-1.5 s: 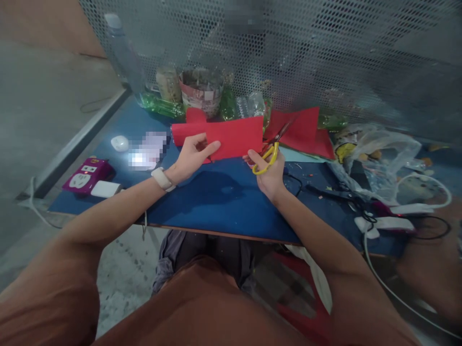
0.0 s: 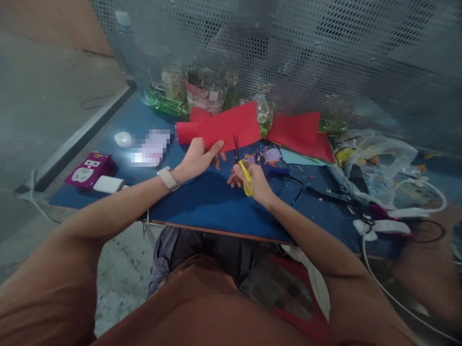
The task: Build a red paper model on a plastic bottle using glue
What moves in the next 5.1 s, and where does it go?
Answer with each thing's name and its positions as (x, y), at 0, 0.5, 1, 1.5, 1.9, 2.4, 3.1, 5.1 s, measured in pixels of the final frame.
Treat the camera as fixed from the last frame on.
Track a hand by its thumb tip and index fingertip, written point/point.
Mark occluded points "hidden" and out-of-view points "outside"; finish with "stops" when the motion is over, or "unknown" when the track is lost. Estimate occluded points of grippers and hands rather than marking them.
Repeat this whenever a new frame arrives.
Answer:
red paper piece: (228, 130) (228, 129) (227, 130) (226, 132) (228, 134) (226, 135) (226, 141) (225, 154)
left hand: (228, 139)/(221, 158) (228, 139)/(221, 157) (229, 139)/(221, 157) (230, 140)/(221, 159) (230, 144)/(222, 160) (222, 133)/(216, 154) (227, 138)/(219, 161) (229, 149)/(217, 162)

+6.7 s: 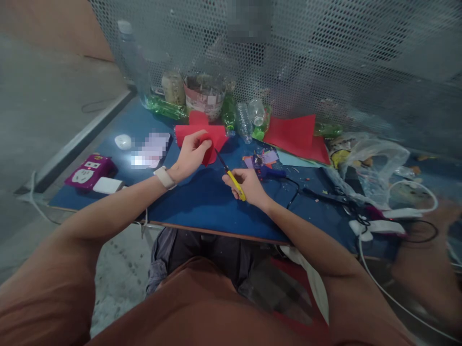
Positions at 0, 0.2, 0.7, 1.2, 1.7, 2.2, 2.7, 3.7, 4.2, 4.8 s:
yellow-handled scissors: (229, 173) (233, 174) (243, 166) (243, 165) (257, 151) (273, 134) stops
red paper piece: (211, 147) (211, 150) (215, 160) (213, 152) (214, 151) (217, 153) (224, 168) (225, 177) stops
small red paper square: (219, 139) (221, 147) (222, 176) (219, 179) (207, 186) stops
left hand: (212, 141)/(206, 149) (217, 141)/(208, 150) (232, 158)/(224, 164) (223, 155)/(215, 162) (220, 148)/(218, 155) (221, 153)/(220, 160) (234, 163)/(224, 172) (229, 166)/(228, 169) (226, 165)/(228, 166) (226, 166)/(226, 170)
right hand: (216, 179)/(230, 186) (219, 177)/(233, 184) (225, 169)/(239, 168) (224, 174)/(238, 170) (251, 153)/(258, 153) (274, 138)/(281, 139) (235, 157)/(233, 157) (231, 161)/(229, 162) (229, 163)/(229, 163) (227, 166)/(227, 166)

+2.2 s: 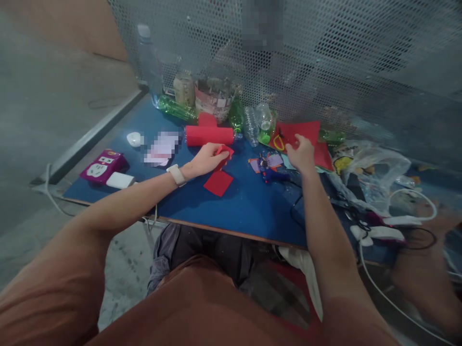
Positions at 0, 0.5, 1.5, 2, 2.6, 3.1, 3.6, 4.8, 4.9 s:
red paper piece: (225, 154) (232, 169) (232, 177) stops
left hand: (229, 154)/(228, 161) (242, 164)/(231, 173) (236, 167)/(235, 170) (234, 166)/(235, 167) (233, 167)/(232, 171) (234, 167)/(230, 173) (234, 167)/(230, 173) (235, 169)/(233, 171) (235, 169)/(234, 171)
right hand: (280, 142)/(286, 143) (244, 158)/(241, 159) (239, 163)/(236, 163) (237, 164)/(236, 164) (235, 167)/(234, 167) stops

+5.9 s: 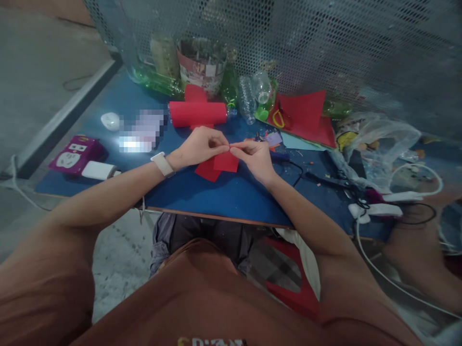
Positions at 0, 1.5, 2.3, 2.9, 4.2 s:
red paper piece: (227, 161) (227, 158) (229, 156) (229, 153) (229, 151)

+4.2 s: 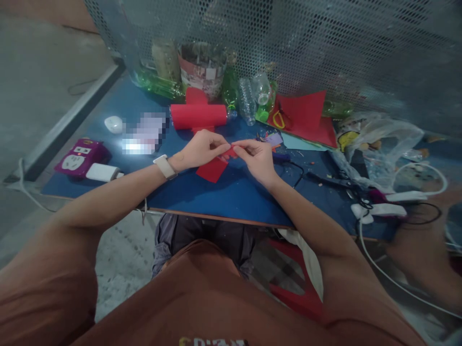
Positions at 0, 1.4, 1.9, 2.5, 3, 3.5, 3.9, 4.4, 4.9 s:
red paper piece: (230, 152) (231, 151) (230, 150) (232, 149) (229, 156) (228, 157) (229, 156) (227, 162) (227, 161)
left hand: (231, 147)/(228, 155) (229, 153)/(230, 151) (229, 154)/(229, 150) (228, 157)/(232, 144) (225, 160)/(233, 147) (225, 161)/(231, 149) (229, 161)/(231, 149) (215, 153)/(223, 149) (160, 112)/(161, 111)
right hand: (231, 147)/(230, 147) (227, 151)/(230, 152) (229, 149)/(232, 147) (230, 148)/(230, 147) (229, 153)/(228, 156) (228, 152)/(228, 156) (228, 151)/(228, 153) (226, 153)/(228, 157) (226, 153)/(229, 157)

